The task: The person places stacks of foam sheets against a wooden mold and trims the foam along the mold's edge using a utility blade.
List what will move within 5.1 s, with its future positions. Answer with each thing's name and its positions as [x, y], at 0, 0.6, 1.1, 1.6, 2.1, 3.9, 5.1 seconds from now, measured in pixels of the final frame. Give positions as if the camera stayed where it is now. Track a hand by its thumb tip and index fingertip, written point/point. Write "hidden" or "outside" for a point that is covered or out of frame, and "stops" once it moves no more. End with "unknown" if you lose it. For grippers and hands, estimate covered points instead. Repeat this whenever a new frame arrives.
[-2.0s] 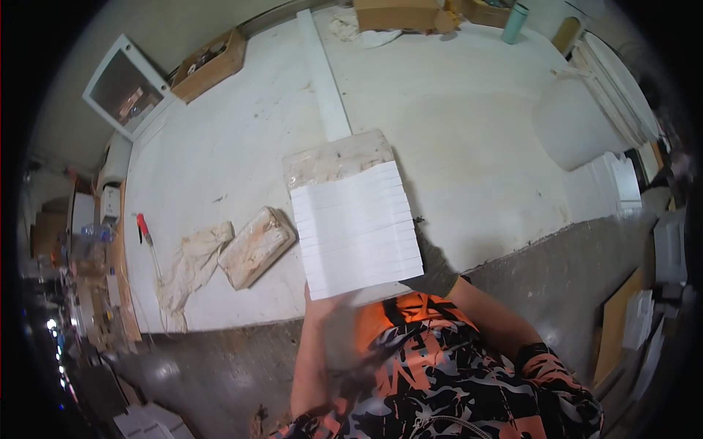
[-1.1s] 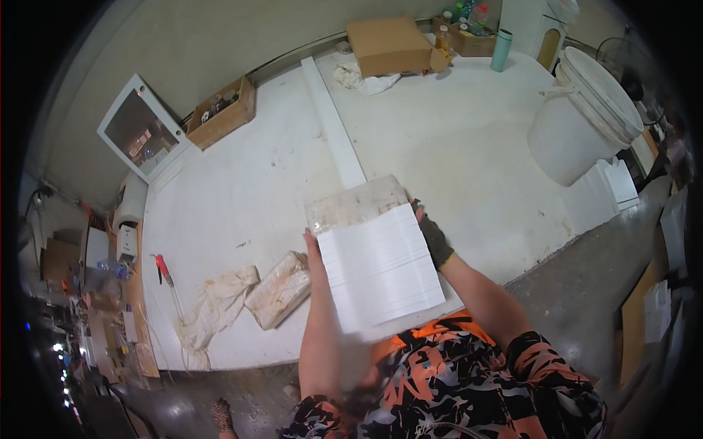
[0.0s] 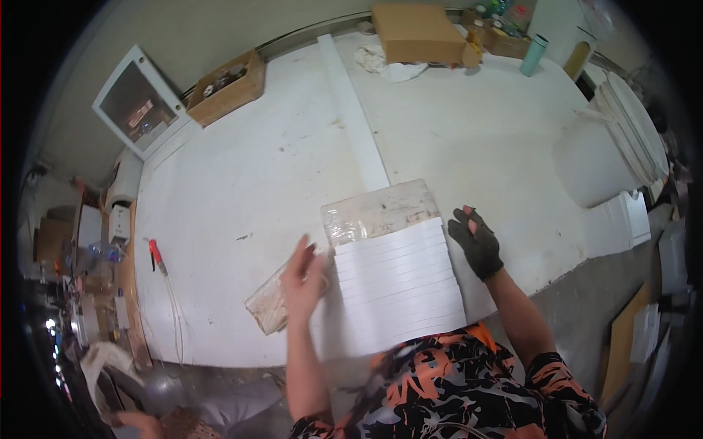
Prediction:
plastic-wrapped brick: [275, 301] [280, 269] [344, 138] [367, 162] [373, 174] stops
white lidded bucket: [607, 145] [607, 145] [607, 145] [607, 145] [607, 145] [607, 145] [600, 85]
left hand: [319, 259]/[302, 239] [281, 299]/[258, 259] [326, 171]/[324, 119] [353, 190]/[354, 140] [382, 161]/[362, 156] [251, 343]/[260, 335] [459, 342]/[448, 344]
right hand: [468, 223]/[462, 210] [490, 257]/[492, 246] [487, 262]/[491, 248] [488, 258]/[490, 246] [488, 256]/[491, 245] [581, 265]/[611, 240] [613, 96]/[614, 71]

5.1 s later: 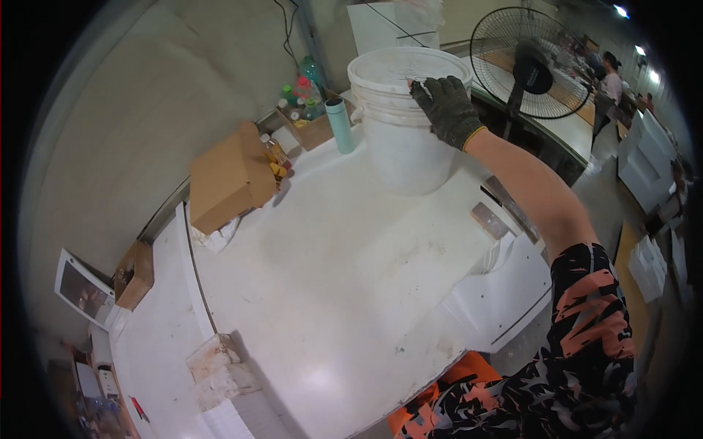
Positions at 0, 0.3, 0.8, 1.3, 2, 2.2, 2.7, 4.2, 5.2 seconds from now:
white lidded bucket: [409, 121] [407, 100] [398, 90] [378, 89] [378, 81] stops
pair of white foam panels: hidden hidden hidden hidden hidden hidden [485, 306] [509, 275] outside
paint-stained wooden strip: [512, 206] [512, 206] [512, 206] [512, 206] [506, 210] [500, 216] [501, 231] [487, 211] [487, 211]
left hand: outside [426, 420]/[413, 430] [414, 386]/[399, 394] [397, 396]/[391, 404] [402, 386]/[397, 389] [399, 390]/[395, 392] [436, 378]/[412, 382] [502, 319]/[471, 305] outside
right hand: [435, 118]/[414, 84] [425, 90]/[407, 64] [416, 90]/[412, 56] [402, 105]/[386, 78] [516, 235]/[522, 208] [514, 245]/[518, 214] [518, 300]/[504, 286] [541, 250]/[530, 233] outside

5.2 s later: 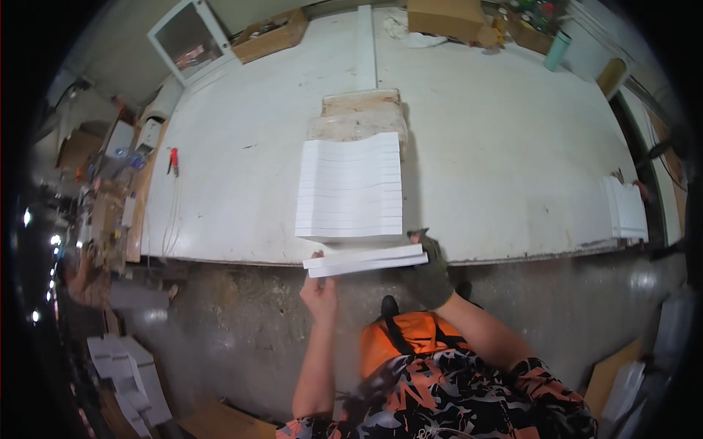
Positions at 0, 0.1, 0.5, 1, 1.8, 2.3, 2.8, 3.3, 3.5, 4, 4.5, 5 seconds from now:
large stack of white foam panels: [350, 187] [350, 187] [357, 196] [358, 192] [355, 195] [355, 197] [353, 193] [357, 201] [360, 200] [363, 203] [375, 202] [369, 194]
pair of white foam panels: [365, 260] [360, 243] [355, 247] [356, 243] hidden hidden hidden hidden hidden hidden hidden hidden
left hand: [340, 275]/[323, 259] [340, 267]/[304, 247] [345, 262]/[331, 234] [348, 253]/[329, 221] [278, 169]/[303, 156] [289, 162]/[309, 152] [271, 218]/[286, 200] [345, 268]/[330, 243] [345, 266]/[330, 239] [351, 265]/[331, 232] [360, 264]/[329, 217] [354, 265]/[322, 223]
right hand: [400, 263]/[415, 237] [401, 256]/[416, 228] [393, 255]/[407, 218] [390, 243]/[411, 201] [425, 163]/[418, 150] [404, 164]/[410, 147] [407, 251]/[434, 193] [373, 251]/[399, 203] [376, 249]/[401, 202] [385, 250]/[403, 211] [400, 266]/[432, 230] [448, 263]/[446, 281]

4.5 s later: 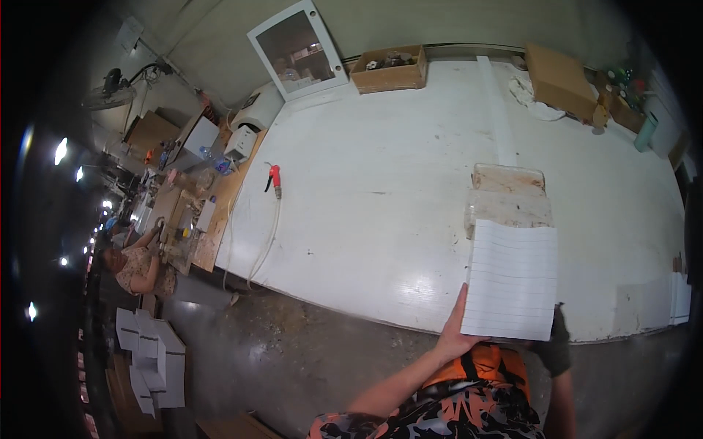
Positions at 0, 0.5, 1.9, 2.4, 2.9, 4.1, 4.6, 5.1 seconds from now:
large stack of white foam panels: [511, 280] [496, 275] stops
small stack of curved-edge white panels: [672, 299] [672, 299] [672, 299] [672, 299] [651, 295] [660, 231] stops
paint-stained wooden strip: [675, 255] [675, 255] [675, 255] [675, 255] [675, 255] [676, 263] [666, 272] [666, 272]
paint-stained wooden strip: hidden hidden [673, 280] [673, 280] [673, 280] [670, 263] [664, 272] [664, 272]
thin dark utility blade: hidden hidden [681, 254] [676, 253] [673, 290] [674, 271] [681, 280] [659, 290]
red rubber mallet: [688, 263] [688, 263] [688, 263] [688, 263] [688, 263] [688, 263] [684, 268] [684, 292]
left hand: [491, 337]/[463, 287] [470, 332]/[445, 288] [598, 319]/[597, 303] [637, 359]/[634, 353] [621, 324]/[615, 312] [635, 277]/[628, 258] [629, 289]/[620, 277] [622, 336]/[616, 330]
right hand: [525, 341]/[552, 308] [575, 343]/[568, 356] [676, 292]/[678, 290] [671, 264]/[673, 259] [662, 306]/[659, 305] [666, 281]/[667, 276] [674, 292]/[676, 287] [674, 321]/[674, 316]

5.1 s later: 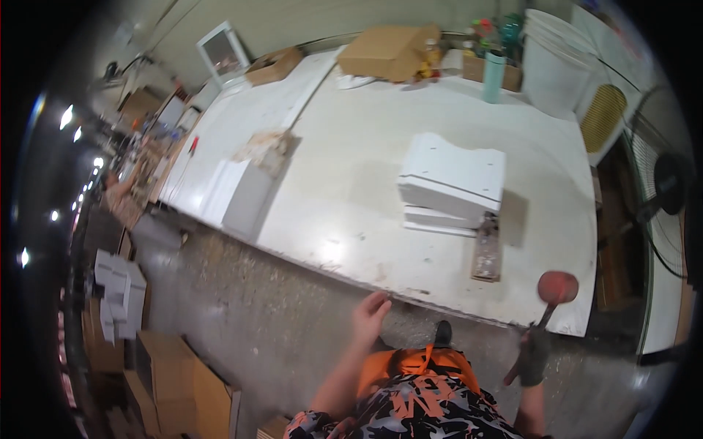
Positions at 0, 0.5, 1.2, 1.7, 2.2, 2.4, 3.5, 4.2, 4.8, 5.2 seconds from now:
thin dark utility blade: [465, 269] [350, 250] [210, 242] [237, 193] [259, 173] [258, 165] [249, 166] [256, 169] [263, 172] [269, 162]
red rubber mallet: [552, 300] [378, 227] [380, 198] stops
left hand: [386, 304]/[380, 292] [276, 351]/[272, 345] [215, 252]/[216, 245] [229, 233]/[226, 204] [236, 230]/[233, 201] [236, 227]/[232, 199] [231, 219]/[232, 198] [225, 215]/[231, 200] [237, 234]/[233, 199] [241, 235]/[237, 197]
right hand: [524, 337]/[526, 331] [371, 259]/[375, 255] [233, 254]/[234, 247] [251, 213]/[253, 209] [268, 185]/[271, 179] [266, 175]/[268, 167] [257, 185]/[254, 170] [235, 224]/[232, 218] [274, 181]/[272, 169] [279, 172]/[277, 162]

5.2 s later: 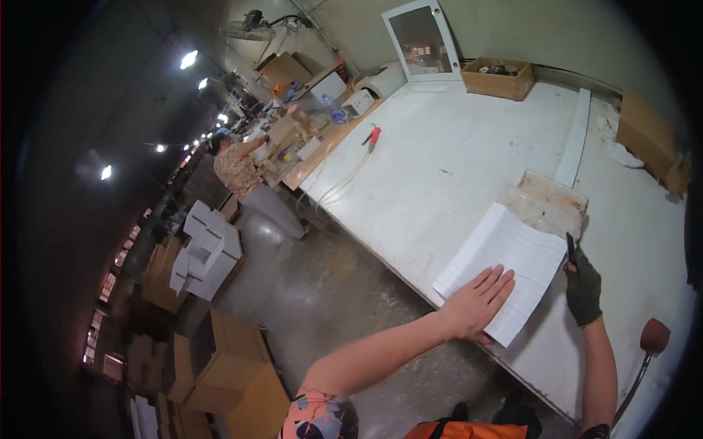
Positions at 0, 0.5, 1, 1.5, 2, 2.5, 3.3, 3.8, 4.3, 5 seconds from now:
thin dark utility blade: [571, 248] [565, 242] [565, 243] [559, 233] [514, 363] [537, 314] [558, 236] [554, 239] hidden hidden
left hand: [489, 341]/[509, 282] [484, 342]/[505, 282] [482, 341]/[502, 284] [479, 306]/[498, 279] [482, 330]/[506, 287] [481, 339]/[503, 285] [474, 329]/[501, 282] [482, 323]/[504, 280] [484, 335]/[504, 283] [484, 336]/[504, 283]
right hand: [573, 266]/[575, 250] [568, 259]/[568, 245] [565, 261]/[566, 248] [562, 259]/[562, 247] [521, 363]/[516, 347] [536, 342]/[534, 340] [561, 264]/[563, 249] [551, 285]/[556, 260] [540, 325]/[538, 310] unknown

